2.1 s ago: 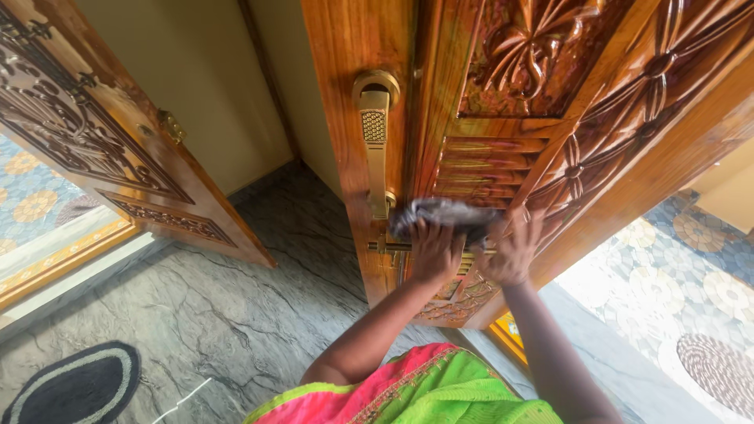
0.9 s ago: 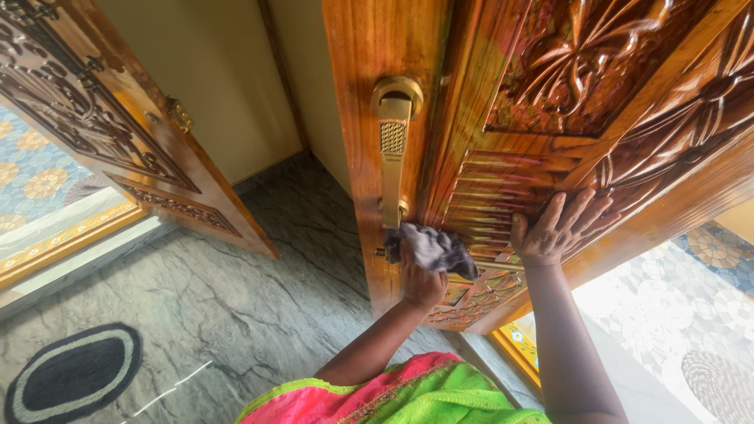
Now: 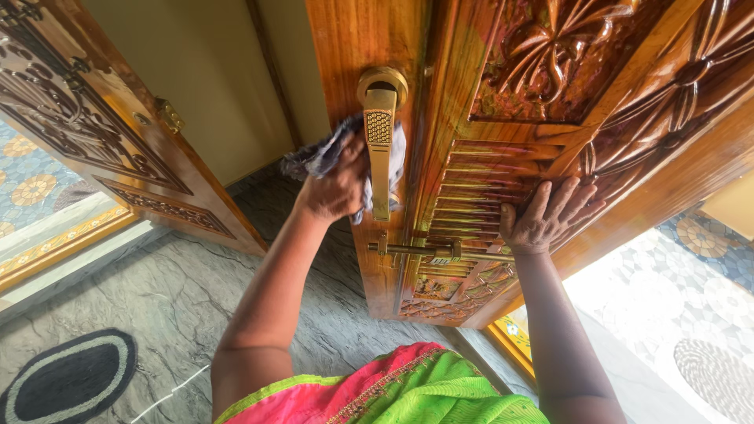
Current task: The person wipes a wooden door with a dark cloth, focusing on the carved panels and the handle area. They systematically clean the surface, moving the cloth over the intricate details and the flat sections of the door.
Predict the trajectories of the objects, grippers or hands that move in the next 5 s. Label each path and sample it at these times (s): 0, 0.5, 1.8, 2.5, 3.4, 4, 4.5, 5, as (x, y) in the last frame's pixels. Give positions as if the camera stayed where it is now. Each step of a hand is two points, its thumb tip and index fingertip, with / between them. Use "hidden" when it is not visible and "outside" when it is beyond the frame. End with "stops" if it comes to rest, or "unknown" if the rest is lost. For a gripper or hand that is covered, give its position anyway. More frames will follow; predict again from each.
dark grey-blue cloth: (344, 159) (346, 177) (454, 200) (467, 176) (453, 233) (446, 220) (500, 160) (467, 252)
left hand: (382, 171)/(392, 138) (362, 186)/(345, 157) (476, 211)/(466, 204) (490, 185)/(505, 172) (463, 251)/(462, 238) (426, 259)/(436, 246) (439, 214)/(427, 188) (435, 221)/(443, 203)
right hand: (508, 204)/(547, 183) (506, 205)/(544, 185) (513, 205)/(545, 186) (516, 210)/(542, 189) (530, 236)/(528, 213) (425, 220)/(440, 191) (475, 167)/(503, 135) (459, 267)/(472, 238)

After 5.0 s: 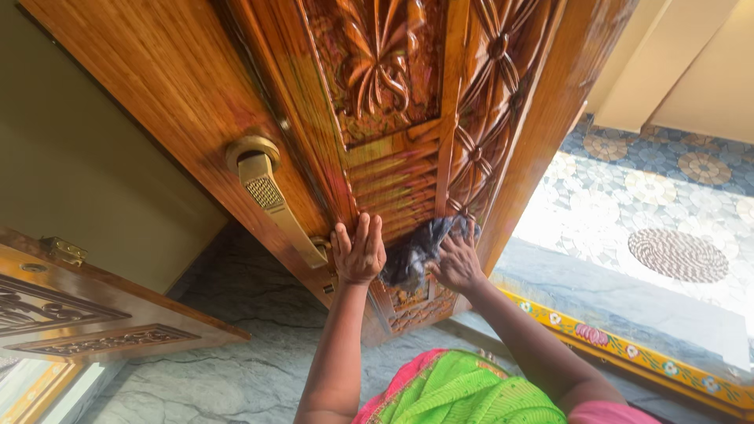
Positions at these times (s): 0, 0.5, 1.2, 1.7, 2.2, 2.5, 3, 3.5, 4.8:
dark grey-blue cloth: (424, 247) (465, 103) (478, 222) (554, 100) (517, 194) (496, 207) (478, 92) (454, 227) (381, 249)
left hand: (379, 234)/(378, 216) (383, 233)/(378, 216) (384, 229)/(382, 214) (383, 234)/(380, 218) (384, 229)/(382, 215) (387, 226)/(384, 209) (384, 230)/(382, 212) (425, 293)/(424, 276) (406, 263)/(375, 239)
right hand: (423, 264)/(423, 233) (451, 99)/(482, 38) (462, 197)/(481, 159) (477, 132)/(506, 89) (463, 168)/(485, 132) (455, 171)/(476, 137) (430, 124)/(450, 87) (438, 234)/(446, 210) (379, 286)/(364, 257)

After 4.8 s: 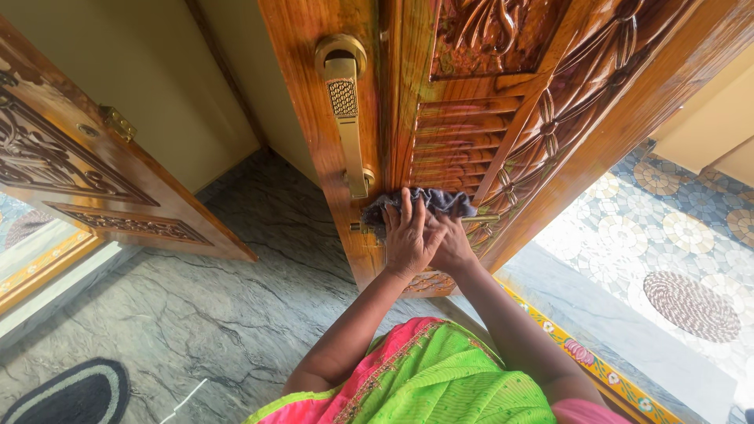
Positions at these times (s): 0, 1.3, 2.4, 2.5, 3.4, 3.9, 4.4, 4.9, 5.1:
dark grey-blue cloth: (422, 207) (414, 203) (458, 119) (452, 152) (427, 206) (503, 94) (498, 197) (516, 180) (568, 96)
left hand: (443, 228)/(418, 197) (444, 203)/(444, 184) (498, 119)/(509, 78) (479, 150)/(506, 131) (432, 212)/(460, 194) (549, 98)/(540, 54) (532, 202)/(547, 181) (546, 181)/(554, 164) (604, 89)/(618, 53)
right hand: (409, 244)/(404, 211) (474, 190)/(502, 165) (468, 204)/(494, 182) (474, 206)/(493, 182) (480, 208)/(492, 188) (492, 198)/(510, 180) (527, 200)/(543, 177) (539, 194)/(551, 175) (542, 185)/(557, 171)

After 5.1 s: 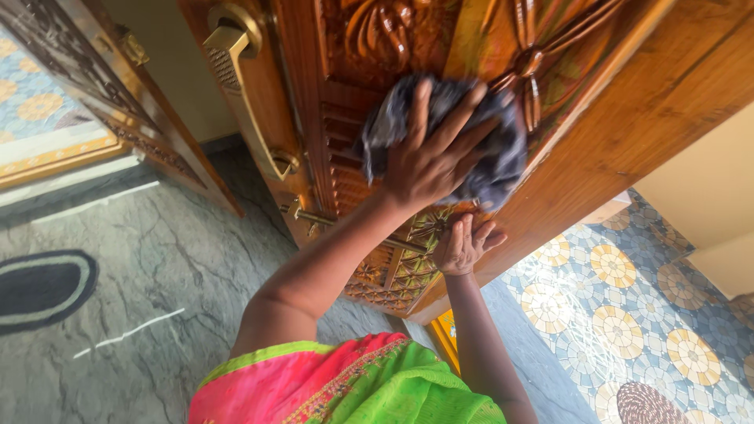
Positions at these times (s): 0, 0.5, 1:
dark grey-blue cloth: (448, 139) (454, 174) (403, 218)
left hand: (487, 146)/(501, 111) (485, 192)/(511, 174) (414, 224)/(441, 225)
right hand: (453, 230)/(460, 220) (440, 221)/(484, 218) (437, 225)/(465, 228)

